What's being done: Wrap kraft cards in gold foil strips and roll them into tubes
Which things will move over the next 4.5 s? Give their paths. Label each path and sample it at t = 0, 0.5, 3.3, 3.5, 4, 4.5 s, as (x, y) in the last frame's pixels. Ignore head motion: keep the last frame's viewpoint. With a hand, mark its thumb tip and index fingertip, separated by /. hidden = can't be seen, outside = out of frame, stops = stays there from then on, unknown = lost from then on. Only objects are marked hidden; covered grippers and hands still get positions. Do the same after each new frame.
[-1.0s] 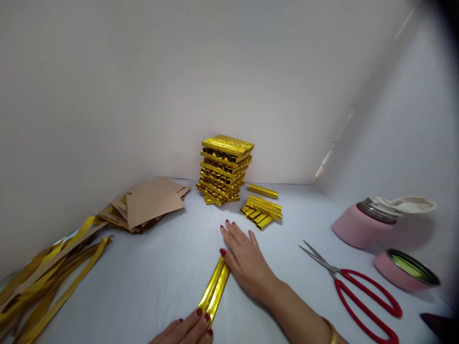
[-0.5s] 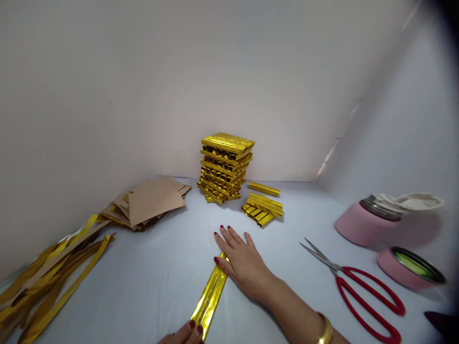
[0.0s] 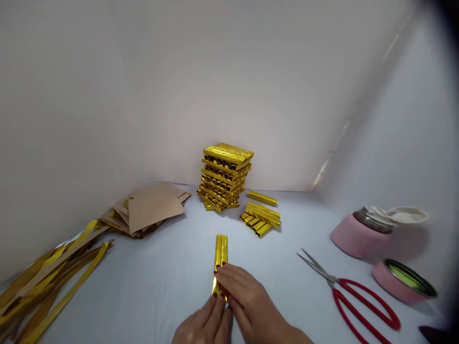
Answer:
gold foil-wrapped card: (221, 268) (219, 277) stops
right hand: (228, 296)/(210, 280) (230, 309)/(222, 322) outside/(140, 340) (216, 290)/(226, 252) (232, 316)/(232, 272) (247, 313)/(238, 274)

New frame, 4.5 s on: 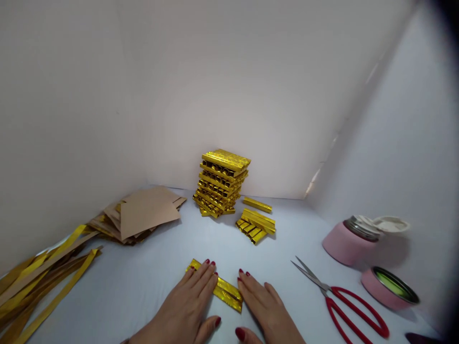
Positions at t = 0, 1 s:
left hand: (218, 318)/(221, 278) (206, 306)/(216, 271)
right hand: (242, 325)/(234, 283) (203, 337)/(211, 272)

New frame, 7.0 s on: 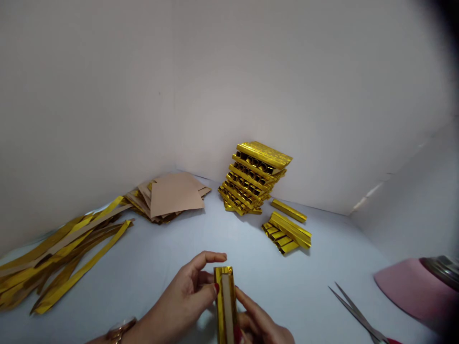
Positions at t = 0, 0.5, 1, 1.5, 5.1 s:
gold foil-wrapped card: (226, 308) (219, 314) (224, 316) (239, 307) (229, 307)
left hand: (227, 285)/(227, 266) (218, 289)/(233, 279) (218, 284)/(232, 265) outside (223, 267)/(219, 263)

